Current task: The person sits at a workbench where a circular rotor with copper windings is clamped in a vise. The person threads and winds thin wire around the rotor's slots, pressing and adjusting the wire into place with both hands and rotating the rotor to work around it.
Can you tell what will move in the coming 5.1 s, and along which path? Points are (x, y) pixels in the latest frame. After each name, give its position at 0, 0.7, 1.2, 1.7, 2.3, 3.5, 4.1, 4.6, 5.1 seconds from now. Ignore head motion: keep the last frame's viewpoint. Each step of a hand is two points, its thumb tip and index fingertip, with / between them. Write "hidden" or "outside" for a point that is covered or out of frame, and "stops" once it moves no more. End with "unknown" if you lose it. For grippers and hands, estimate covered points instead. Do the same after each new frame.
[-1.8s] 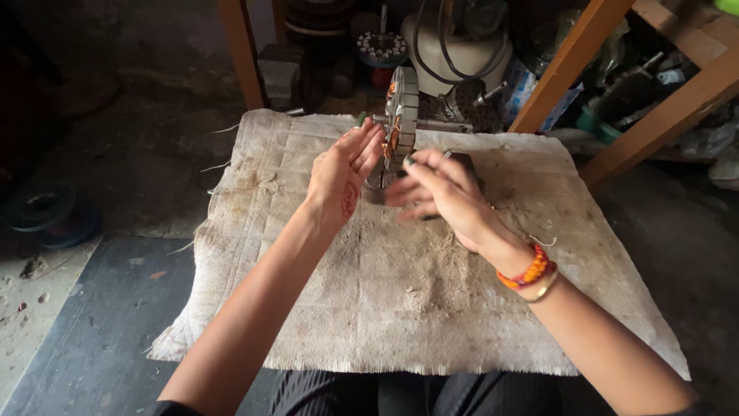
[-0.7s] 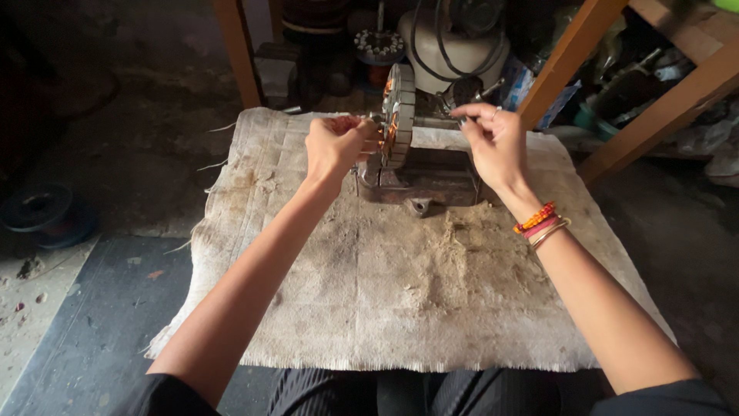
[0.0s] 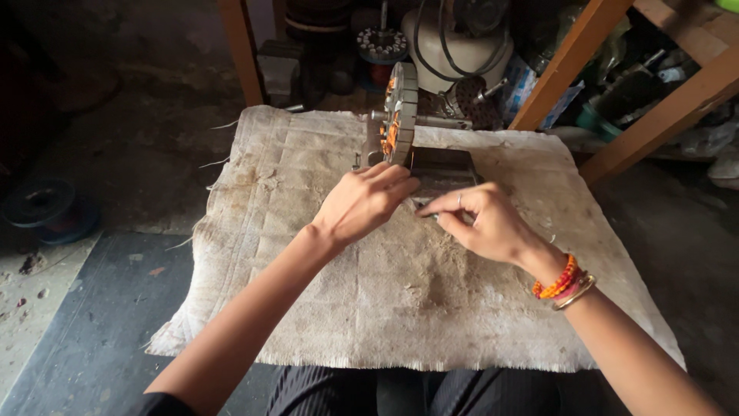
thin copper wire: (416, 199) (370, 145) (370, 144) (450, 110) (448, 128) (383, 143) (368, 151) (447, 104) (440, 147)
left hand: (398, 192)/(415, 179) (366, 128)/(378, 123) (362, 125)/(370, 114) (385, 104)/(379, 106) (377, 121)/(376, 107) (376, 132)/(385, 127) (366, 120)/(376, 117) (382, 105)/(373, 114) (371, 120)/(370, 110)
right hand: (443, 217)/(426, 218) (428, 137)/(420, 125) (415, 153)/(420, 142) (453, 118)/(433, 118) (460, 139)/(444, 131) (429, 140)/(426, 134) (396, 190)/(376, 180) (455, 120)/(441, 113) (460, 154)/(444, 154)

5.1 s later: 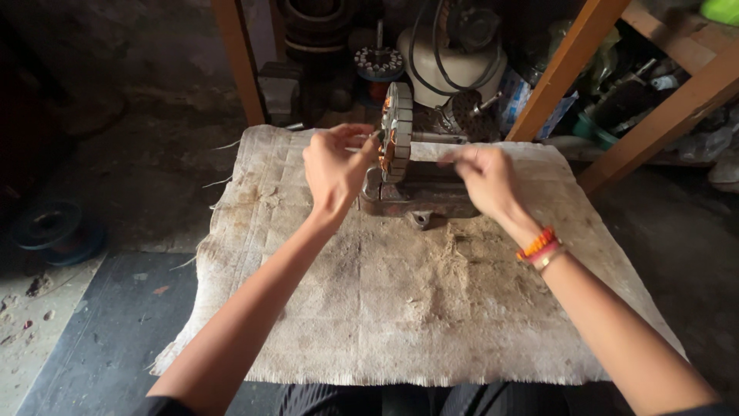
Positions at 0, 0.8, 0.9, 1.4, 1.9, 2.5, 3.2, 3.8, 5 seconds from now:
thin copper wire: (439, 159) (414, 172) (417, 178) (404, 175) (371, 165) (359, 173) (437, 116) (414, 203) (396, 152)
left hand: (369, 136)/(368, 126) (408, 200)/(419, 189) (411, 194)/(419, 187) (387, 167)/(393, 162) (363, 142)/(374, 141) (358, 137)/(360, 132) (380, 125)/(371, 131) (383, 177)/(412, 156) (379, 146)/(385, 147)
right hand: (459, 166)/(443, 166) (453, 177)/(429, 167) (433, 191)/(412, 172) (427, 186)/(416, 175) (430, 163)/(420, 153) (407, 175)/(401, 156) (449, 123)/(439, 119) (433, 223)/(417, 222) (423, 151)/(420, 147)

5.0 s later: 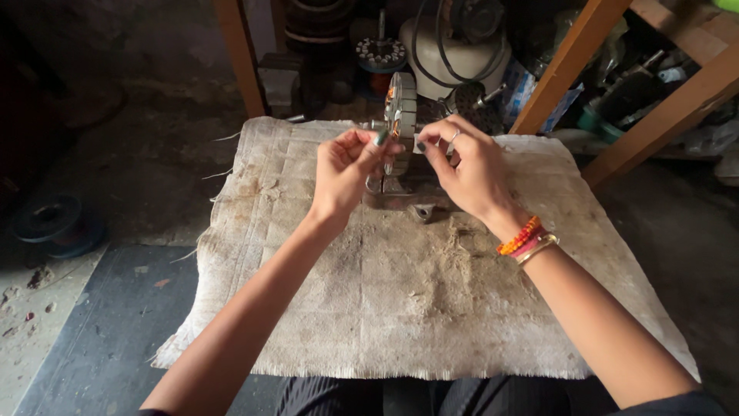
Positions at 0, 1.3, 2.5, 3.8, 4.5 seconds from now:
thin copper wire: (398, 144) (442, 111) (412, 188) (405, 198) (406, 199)
left hand: (381, 138)/(387, 139) (380, 113)/(376, 116) (404, 224)/(410, 213) (405, 253)/(400, 248) (414, 250)/(407, 237)
right hand: (426, 144)/(422, 139) (455, 117)/(442, 111) (446, 190)/(439, 176) (376, 206)/(437, 140) (378, 210)/(436, 148)

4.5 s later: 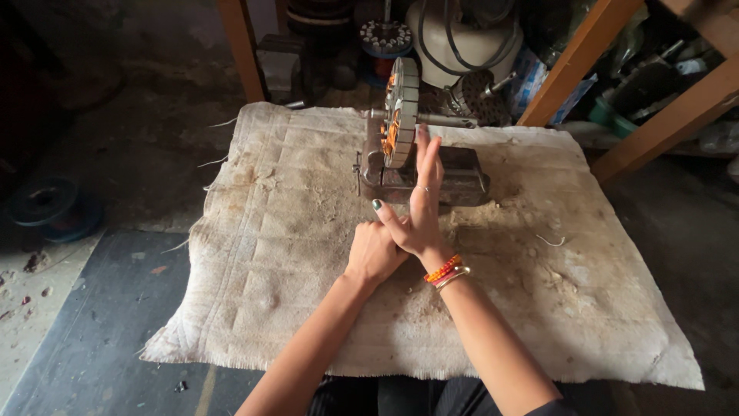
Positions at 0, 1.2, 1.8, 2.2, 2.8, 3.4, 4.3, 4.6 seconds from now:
thin copper wire: (408, 191) (405, 185) (405, 188) (404, 186) (410, 176) (438, 151) (398, 120) (366, 130)
left hand: (414, 242)/(407, 229) (403, 223)/(403, 219) (403, 225)/(403, 221) (403, 222)/(405, 218) (410, 209)/(404, 202) (434, 185)/(433, 146) (369, 119)/(377, 113) (356, 116)/(360, 108)
right hand: (378, 202)/(440, 139) (410, 172)/(417, 147) (416, 173)/(427, 141) (409, 170)/(432, 138) (434, 153)/(424, 140) (446, 160)/(435, 149) (431, 121)/(427, 114) (433, 132)/(426, 131)

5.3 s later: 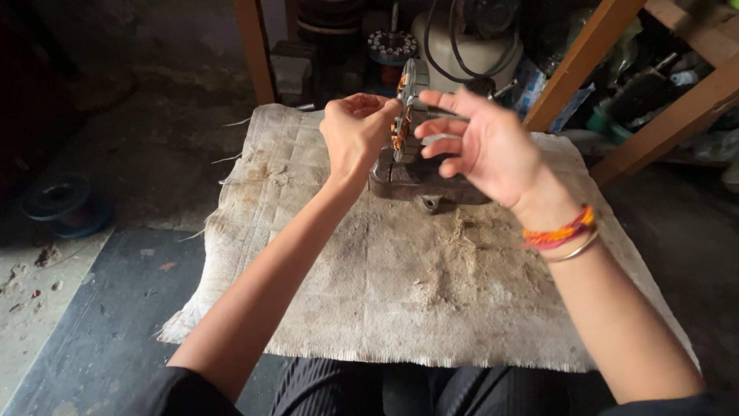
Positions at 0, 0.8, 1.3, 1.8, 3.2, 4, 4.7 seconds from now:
thin copper wire: (402, 106) (411, 112) (440, 95) (445, 157) (382, 131) (374, 141) (388, 152)
left hand: (393, 102)/(387, 109) (399, 99)/(391, 103) (396, 100)/(392, 96) (378, 123)/(384, 95) (377, 109)/(385, 111) (375, 116)/(370, 125) (378, 124)/(374, 130)
right hand: (462, 99)/(424, 102) (428, 124)/(420, 115) (453, 96)/(445, 93) (464, 164)/(450, 165) (442, 130)/(435, 121) (439, 134)/(426, 117) (391, 176)/(377, 167)

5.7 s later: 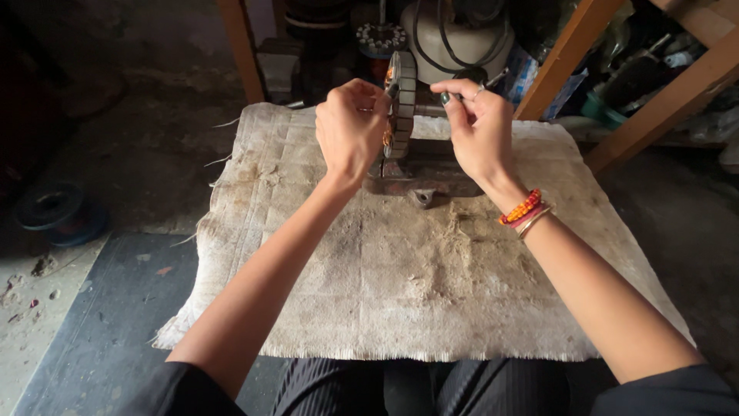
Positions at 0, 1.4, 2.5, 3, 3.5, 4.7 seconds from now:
thin copper wire: (434, 92) (398, 123) (399, 114) (430, 111) (424, 165) (374, 131)
left hand: (382, 98)/(378, 98) (380, 119)/(386, 111) (382, 96)/(384, 91) (382, 101)/(379, 99) (410, 169)/(420, 152) (370, 104)/(371, 102)
right hand: (449, 101)/(434, 91) (434, 127)/(421, 116) (415, 130)/(400, 123) (449, 120)/(433, 109) (446, 173)/(430, 171) (415, 145)/(408, 141)

